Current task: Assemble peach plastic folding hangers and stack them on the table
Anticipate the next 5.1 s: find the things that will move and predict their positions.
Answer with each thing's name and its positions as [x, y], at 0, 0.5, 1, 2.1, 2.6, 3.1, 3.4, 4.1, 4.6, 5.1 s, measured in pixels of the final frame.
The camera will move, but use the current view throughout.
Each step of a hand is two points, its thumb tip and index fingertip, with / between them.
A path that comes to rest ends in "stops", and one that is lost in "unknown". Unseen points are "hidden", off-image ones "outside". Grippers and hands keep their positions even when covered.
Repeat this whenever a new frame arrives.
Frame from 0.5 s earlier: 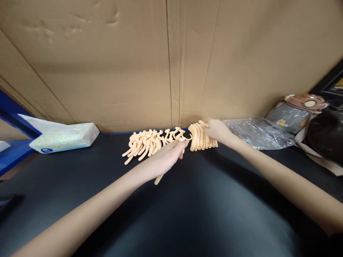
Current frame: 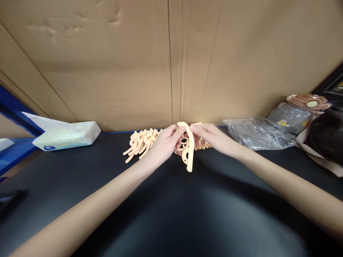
long curved peach hanger arm: [191, 144] [202, 130] [215, 123] [222, 119] [212, 133] [213, 136] stops
notched peach hanger extension: [185, 156] [220, 170] [233, 163] [145, 128] [158, 137] hidden hidden hidden hidden hidden
left hand: [187, 127]/[185, 138] [183, 125]/[177, 139] [181, 124]/[174, 128] [156, 123]/[152, 134] [174, 136]/[172, 129] [200, 143]/[200, 136] unknown
right hand: [190, 126]/[188, 141] [200, 129]/[198, 133] [217, 108]/[212, 110] [217, 113]/[214, 116] [214, 136]/[210, 137] [219, 134]/[211, 131] [217, 136]/[211, 134] [216, 136]/[211, 131] [195, 189]/[184, 173] [195, 190]/[184, 175]

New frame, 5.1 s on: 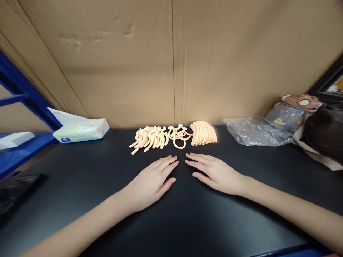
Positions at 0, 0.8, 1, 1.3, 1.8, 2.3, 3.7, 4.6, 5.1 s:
right hand: [194, 175]/[184, 163] [194, 171]/[185, 161] [194, 170]/[185, 162] [194, 171]/[185, 161] [194, 171]/[185, 162] [197, 172]/[186, 163] [197, 172]/[187, 162] [197, 171]/[187, 161] [215, 123]/[212, 124]

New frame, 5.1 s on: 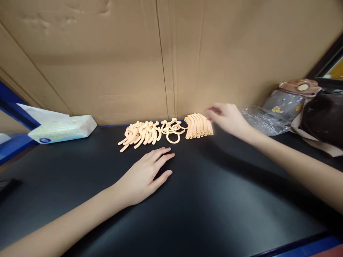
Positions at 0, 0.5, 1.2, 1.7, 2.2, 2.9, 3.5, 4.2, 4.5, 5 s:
long curved peach hanger arm: [207, 124] [206, 122] [204, 120] [199, 108] [190, 159] [186, 168] [187, 172] [186, 178] stops
long curved peach hanger arm: [210, 125] [209, 122] [207, 119] [202, 107] [190, 155] [186, 164] [187, 167] [186, 173] stops
left hand: [170, 171]/[174, 156] [169, 172]/[174, 157] [169, 171]/[174, 156] [169, 172]/[174, 158] [168, 166]/[172, 151] [171, 173]/[178, 161] [169, 177]/[180, 168] [166, 185]/[180, 174] [169, 186]/[180, 174] [168, 163]/[173, 147]
right hand: [209, 113]/[206, 115] [197, 119]/[206, 114] [202, 120]/[207, 113] [202, 111]/[200, 102] [193, 162]/[185, 153] [189, 170]/[185, 161] [193, 177]/[189, 169] [189, 183]/[186, 175] [190, 187]/[184, 173] [189, 172]/[185, 171]

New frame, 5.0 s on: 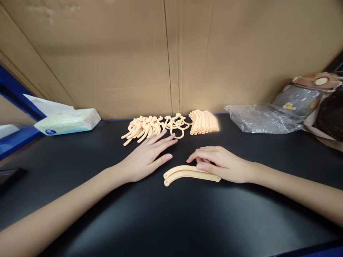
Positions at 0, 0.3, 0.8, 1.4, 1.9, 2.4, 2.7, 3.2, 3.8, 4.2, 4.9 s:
peach plastic hanger hook: [177, 132] [177, 131] [175, 138] [172, 153] [171, 158] stops
long curved peach hanger arm: [192, 176] [192, 176] [192, 176] [191, 176] [189, 182] stops
long curved peach hanger arm: [190, 169] [190, 169] [190, 169] [190, 170] [188, 176] stops
notched peach hanger extension: hidden hidden hidden hidden [130, 130] [130, 130] [130, 130] [131, 129] [132, 128] [135, 124] [149, 124]
left hand: [171, 157]/[177, 142] [174, 162]/[178, 140] [174, 160]/[177, 144] [171, 161]/[177, 164] [171, 166]/[173, 169] [167, 158]/[171, 162] [163, 149]/[162, 153] [135, 130]/[129, 133] [137, 131]/[133, 135] [136, 129]/[133, 133] [147, 132]/[143, 134]
right hand: [195, 166]/[189, 166] [195, 167]/[190, 165] [194, 167]/[189, 165] [194, 182]/[190, 171] [193, 190]/[190, 177] [193, 189]/[187, 174] [193, 187]/[188, 174] [195, 183]/[189, 173] [194, 182]/[189, 174] [195, 181]/[188, 173] [196, 160]/[191, 158]

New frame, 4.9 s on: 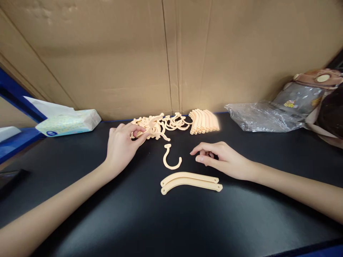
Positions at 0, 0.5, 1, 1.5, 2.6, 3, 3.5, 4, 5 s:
notched peach hanger extension: [150, 125] [182, 154] [186, 157] [188, 153] [198, 150] [199, 150] [199, 150] [196, 151] [196, 149]
notched peach hanger extension: hidden [169, 143] [169, 143] [169, 143] [169, 142] [173, 139] [173, 139] [173, 139] [187, 166]
left hand: [147, 132]/[144, 135] [172, 157]/[168, 158] [174, 162]/[167, 165] [166, 154]/[164, 165] [160, 150]/[166, 145] [161, 151]/[169, 143] [161, 151]/[168, 143] [162, 150]/[170, 144] [177, 173]/[185, 175]
right hand: [196, 160]/[192, 158] [201, 156]/[197, 134] [201, 157]/[195, 154] [200, 156]/[191, 147] [209, 145]/[205, 144] [209, 146]/[204, 145] [208, 146]/[203, 145] [205, 144]/[201, 144] [201, 173]/[190, 172]

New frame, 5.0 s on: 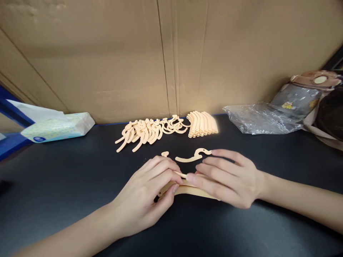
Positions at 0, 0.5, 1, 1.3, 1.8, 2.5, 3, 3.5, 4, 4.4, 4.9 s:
notched peach hanger extension: [185, 176] [191, 165] [191, 159] [190, 158] [196, 160] [196, 159] [195, 157] stops
left hand: [174, 183]/[183, 186] [172, 180]/[180, 181] [175, 179]/[186, 172] [175, 179]/[184, 165] [173, 183]/[191, 168] [175, 179]/[184, 168] [177, 181]/[186, 162] [177, 178]/[183, 154] [177, 178]/[183, 157] [177, 177]/[182, 155] [177, 176]/[180, 158]
right hand: [200, 183]/[188, 182] [200, 160]/[192, 156] [204, 154]/[199, 154] [200, 160]/[192, 158] [203, 165]/[192, 153] [196, 165]/[194, 157] [195, 162]/[192, 154] [196, 159]/[193, 158] [204, 167]/[196, 147] [203, 158]/[197, 151] [203, 157]/[195, 151]

